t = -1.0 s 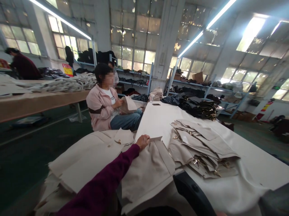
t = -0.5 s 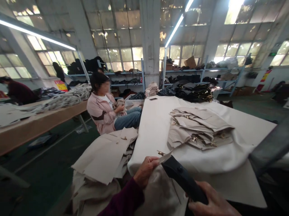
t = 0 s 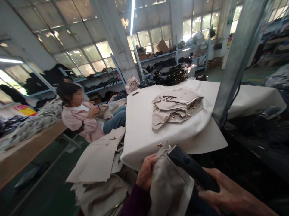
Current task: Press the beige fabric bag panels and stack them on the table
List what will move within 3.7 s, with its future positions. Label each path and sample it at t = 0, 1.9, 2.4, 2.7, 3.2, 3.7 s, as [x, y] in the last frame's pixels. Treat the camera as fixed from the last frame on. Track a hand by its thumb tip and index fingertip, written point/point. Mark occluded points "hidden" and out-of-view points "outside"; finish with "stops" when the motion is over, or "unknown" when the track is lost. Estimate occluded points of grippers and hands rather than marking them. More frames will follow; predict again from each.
black handheld tool with hose: [192, 168] hidden hidden hidden [134, 154] [138, 142]
beige fabric bag panel: [169, 183] [138, 140] [139, 141] [139, 140] [136, 139] [135, 140]
left hand: [160, 157]/[162, 158] [150, 148]/[152, 145] [118, 154]/[118, 148] [121, 153]/[123, 153] [120, 151]/[124, 150] [120, 149]/[124, 146]

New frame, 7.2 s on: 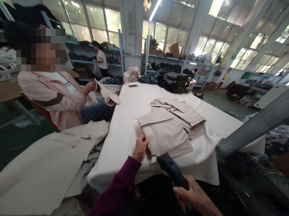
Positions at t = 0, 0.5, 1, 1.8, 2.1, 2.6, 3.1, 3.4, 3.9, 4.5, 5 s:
black handheld tool with hose: [174, 173] [176, 175] [174, 157] [170, 134] [174, 148] [166, 140] [170, 135] [173, 139] [177, 134] [248, 215] [228, 210]
beige fabric bag panel: [165, 134] [165, 135] [167, 135] [168, 141] [172, 142] [173, 142] [168, 146] [168, 148] [168, 146] [172, 148] [174, 148]
left hand: [152, 138]/[152, 136] [151, 139]/[152, 137] [154, 143]/[156, 142] [154, 139]/[154, 133] [154, 128]/[156, 130] [152, 126]/[152, 133] [153, 126]/[150, 133] [153, 126]/[150, 133] [154, 127]/[153, 133] [155, 129]/[152, 132] [158, 135]/[158, 134]
right hand: [172, 187]/[175, 188] [175, 188]/[178, 190] [171, 171]/[175, 177] [168, 139]/[168, 143] [174, 159]/[174, 160] [163, 145]/[166, 152] [167, 137]/[169, 144] [170, 143]/[172, 150] [173, 136]/[175, 144] outside outside

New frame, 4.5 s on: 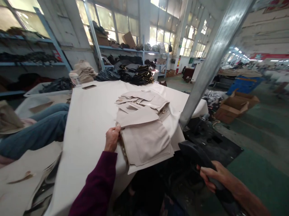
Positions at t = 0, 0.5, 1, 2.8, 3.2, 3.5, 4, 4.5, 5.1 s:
black handheld tool with hose: [199, 159] [190, 163] [197, 159] [140, 140] [150, 136] [151, 138] [145, 133] [132, 135] [110, 135]
beige fabric bag panel: [144, 137] [147, 137] [150, 146] [138, 154] [140, 153] [142, 153] [138, 149] [123, 152] [120, 155]
left hand: [121, 126]/[120, 130] [127, 130]/[127, 130] [134, 136]/[132, 132] [134, 140]/[135, 140] unknown
right hand: [199, 167]/[207, 181] [188, 171]/[194, 178] [201, 172]/[202, 178] [138, 149]/[146, 156] [148, 144]/[155, 152] [149, 147]/[157, 154] [143, 140]/[150, 147] [128, 140]/[134, 145] [111, 141]/[117, 143]

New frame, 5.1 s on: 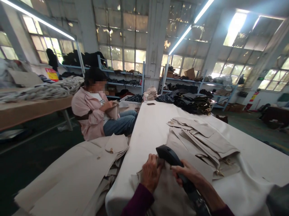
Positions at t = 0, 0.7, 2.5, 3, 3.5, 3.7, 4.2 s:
black handheld tool with hose: [172, 159] [172, 153] hidden hidden outside outside [198, 205]
beige fabric bag panel: [169, 186] [172, 188] [169, 151] [214, 77] [152, 173] [152, 174] [148, 170]
left hand: [159, 163]/[158, 161] [158, 163]/[159, 161] [161, 133]/[162, 134] [185, 104]/[185, 90] [160, 195]/[166, 188] [160, 198]/[166, 188] [159, 198]/[165, 189]
right hand: [172, 166]/[175, 172] [173, 157]/[174, 159] unknown

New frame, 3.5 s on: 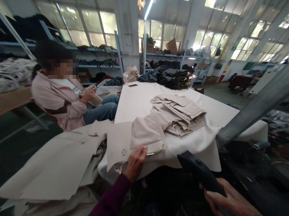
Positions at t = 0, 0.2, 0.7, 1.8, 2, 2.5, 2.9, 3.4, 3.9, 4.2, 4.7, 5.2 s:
black handheld tool with hose: [199, 171] [189, 167] [169, 151] [168, 147] [172, 138] [146, 152] [124, 156] [123, 157] [146, 151] [142, 145] [135, 147] [143, 142]
beige fabric bag panel: [135, 141] [135, 142] [132, 140] [133, 140] [135, 140] [132, 139] [128, 139] [127, 139] [133, 140] [134, 136] [131, 139] [134, 137]
left hand: [143, 154]/[148, 149] [143, 156]/[147, 148] [143, 156]/[147, 149] [144, 156]/[147, 150] [145, 156]/[147, 150] [119, 163]/[122, 156] [114, 169]/[117, 162] [114, 170]/[117, 164] [116, 156]/[121, 155] [125, 149]/[126, 149] [114, 158]/[118, 158] [126, 148]/[128, 149]
right hand: [203, 188]/[200, 188] [190, 181]/[191, 183] [169, 160]/[174, 168] [169, 154]/[177, 161] [170, 146]/[177, 154] [145, 167]/[153, 171] [124, 167]/[130, 171] [124, 167]/[134, 170] [145, 159]/[153, 164] [143, 155]/[149, 159] [139, 154]/[144, 154] [145, 150]/[152, 154]

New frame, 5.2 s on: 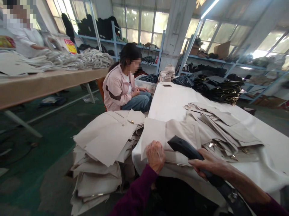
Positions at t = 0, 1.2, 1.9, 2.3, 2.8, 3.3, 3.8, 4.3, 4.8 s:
black handheld tool with hose: [186, 151] [167, 144] [177, 145] [200, 170] [182, 173] [183, 165] [173, 173] [179, 175] [176, 168]
beige fabric bag panel: [171, 140] [166, 136] [170, 138] [174, 140] [174, 136] [171, 134] stops
left hand: [160, 147]/[162, 149] [145, 151]/[149, 153] [154, 148]/[154, 150] [161, 141]/[158, 145] [159, 141]/[157, 146] [156, 140]/[156, 142] [156, 140]/[154, 142] [156, 140]/[155, 142] [156, 140]/[156, 143]
right hand: [189, 162]/[196, 169] [174, 152]/[181, 157] [180, 156]/[186, 163] [202, 183]/[205, 191] [182, 188]/[186, 192] [184, 179]/[185, 181] [177, 194]/[181, 200] [186, 201]/[185, 196] [175, 180]/[179, 182]

